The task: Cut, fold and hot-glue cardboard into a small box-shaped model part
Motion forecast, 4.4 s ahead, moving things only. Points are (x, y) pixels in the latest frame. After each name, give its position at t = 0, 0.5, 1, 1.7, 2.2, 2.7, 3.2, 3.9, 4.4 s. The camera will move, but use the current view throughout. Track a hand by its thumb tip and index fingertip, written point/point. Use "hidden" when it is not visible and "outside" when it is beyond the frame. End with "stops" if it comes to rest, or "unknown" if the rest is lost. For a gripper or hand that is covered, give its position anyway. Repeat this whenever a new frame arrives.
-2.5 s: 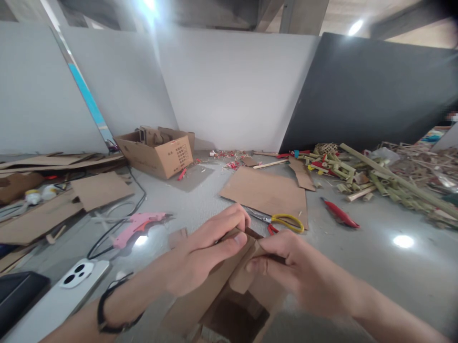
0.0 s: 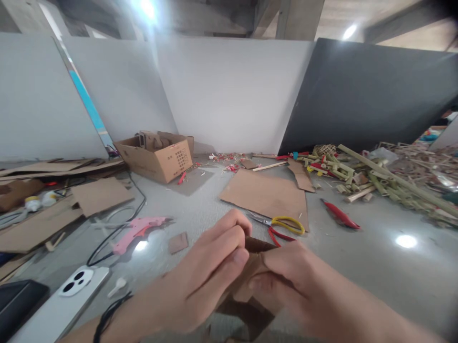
folded cardboard model part: (247, 286) (254, 282) (250, 283) (246, 288) (270, 290) (273, 286) (271, 281) (269, 274) (257, 267)
left hand: (245, 249)/(238, 273) (242, 285)/(240, 301) (239, 258)/(241, 284) (246, 245)/(259, 250) (255, 257)/(248, 278) (254, 262)/(260, 275) (256, 262)/(256, 273) (251, 263)/(256, 276) (232, 260)/(232, 262)
right hand: (256, 281)/(250, 311) (266, 298)/(254, 324) (263, 285)/(253, 314) (262, 284)/(259, 315) (278, 281)/(300, 288) (284, 262)/(288, 281) (293, 261)/(286, 282) (286, 259)/(284, 285) unknown

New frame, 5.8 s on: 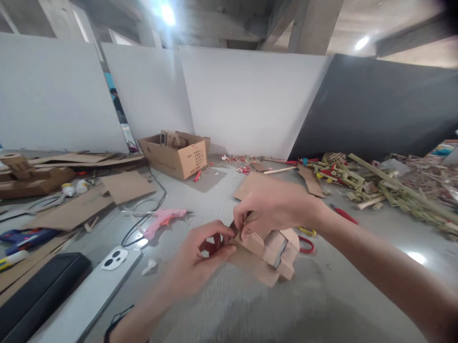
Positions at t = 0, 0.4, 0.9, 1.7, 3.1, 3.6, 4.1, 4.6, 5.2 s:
folded cardboard model part: (266, 248) (262, 245) (257, 237) (267, 240) (266, 239) (268, 244) (268, 241) (273, 252) (289, 283)
left hand: (234, 246)/(236, 244) (233, 240)/(229, 237) (233, 237)/(225, 238) (247, 252)/(240, 255) (243, 245)/(237, 248) (245, 248)/(239, 250) (244, 249)/(240, 248) (249, 258)/(247, 258) (246, 257)/(242, 260)
right hand: (245, 231)/(244, 236) (246, 215)/(242, 211) (263, 241)/(263, 233) (264, 248)/(262, 237) (269, 245)/(266, 239) (269, 247)/(264, 248) (269, 245)/(268, 243) (263, 262)/(247, 241) (270, 252)/(272, 244)

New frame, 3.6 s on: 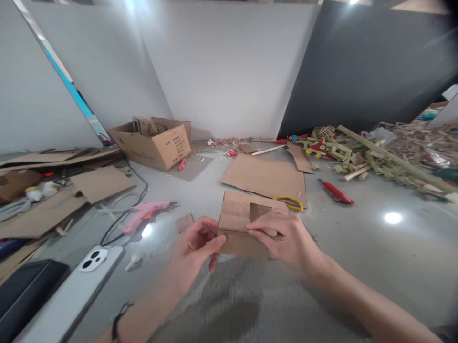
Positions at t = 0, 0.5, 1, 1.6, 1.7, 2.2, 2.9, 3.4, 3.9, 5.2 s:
folded cardboard model part: (250, 226) (250, 224) (254, 234) (268, 263) (270, 266) (250, 272) (219, 234) (227, 240) (224, 241) (217, 219)
left hand: (226, 233)/(221, 236) (225, 234)/(221, 234) (230, 243)/(229, 242) (226, 242)/(223, 245) (226, 241)/(223, 243) (222, 235)/(217, 229) (207, 230)/(208, 196) (210, 239)/(205, 203) (209, 239)/(205, 205) unknown
right hand: (252, 229)/(247, 230) (252, 227)/(251, 225) (243, 246)/(225, 226) (249, 235)/(251, 227) (250, 233)/(253, 227) (238, 231)/(241, 225) (233, 220)/(239, 215) (238, 219)/(244, 217) (235, 217)/(242, 215) (237, 242)/(225, 255)

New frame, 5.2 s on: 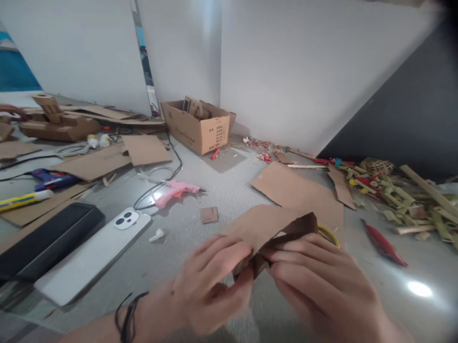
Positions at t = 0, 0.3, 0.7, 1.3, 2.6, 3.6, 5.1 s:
folded cardboard model part: (265, 233) (266, 232) (266, 223) (280, 222) (268, 226) (272, 238) (273, 242)
right hand: (286, 271)/(273, 284) (288, 266)/(275, 279) (290, 265)/(269, 274) (282, 269)/(263, 269) (291, 250)/(289, 248) (272, 241)/(266, 239) (267, 250)/(268, 235)

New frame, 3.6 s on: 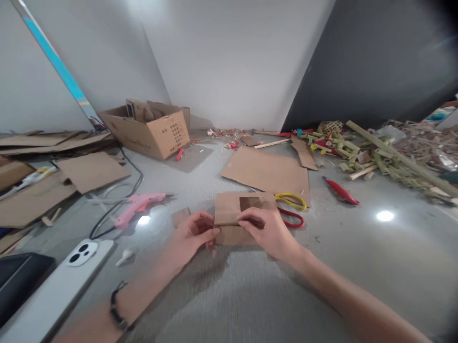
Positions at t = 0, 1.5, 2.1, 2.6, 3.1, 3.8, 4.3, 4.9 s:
left hand: (222, 229)/(215, 227) (222, 229)/(216, 232) (222, 229)/(217, 235) (226, 255)/(225, 236) (227, 250)/(223, 230) (227, 249)/(223, 228) (226, 249)/(222, 229) (223, 245)/(220, 226)
right hand: (243, 222)/(238, 222) (240, 232)/(238, 218) (244, 231)/(237, 220) (244, 231)/(239, 221) (244, 224)/(241, 217) (245, 222)/(242, 216) (245, 225)/(243, 216) (241, 241)/(242, 232)

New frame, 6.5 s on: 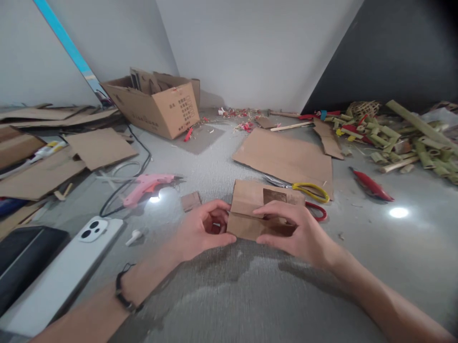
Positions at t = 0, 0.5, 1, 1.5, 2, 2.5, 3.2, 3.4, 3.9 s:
folded cardboard model part: (261, 212) (258, 211) (260, 208) (258, 201) (244, 193) (249, 239) (252, 248) stops
left hand: (238, 239)/(234, 217) (239, 245)/(242, 228) (232, 247)/(246, 240) (229, 237)/(238, 224) (209, 243)/(237, 248) (216, 241)/(226, 233) (221, 261)/(232, 263) (222, 262)/(232, 265) (226, 265)/(237, 269)
right hand: (257, 236)/(255, 216) (259, 219)/(257, 204) (264, 227)/(262, 199) (263, 223)/(266, 201) (288, 247)/(276, 244) (271, 247)/(280, 263) (272, 261)/(255, 276) (269, 262)/(252, 276) (272, 263)/(253, 271)

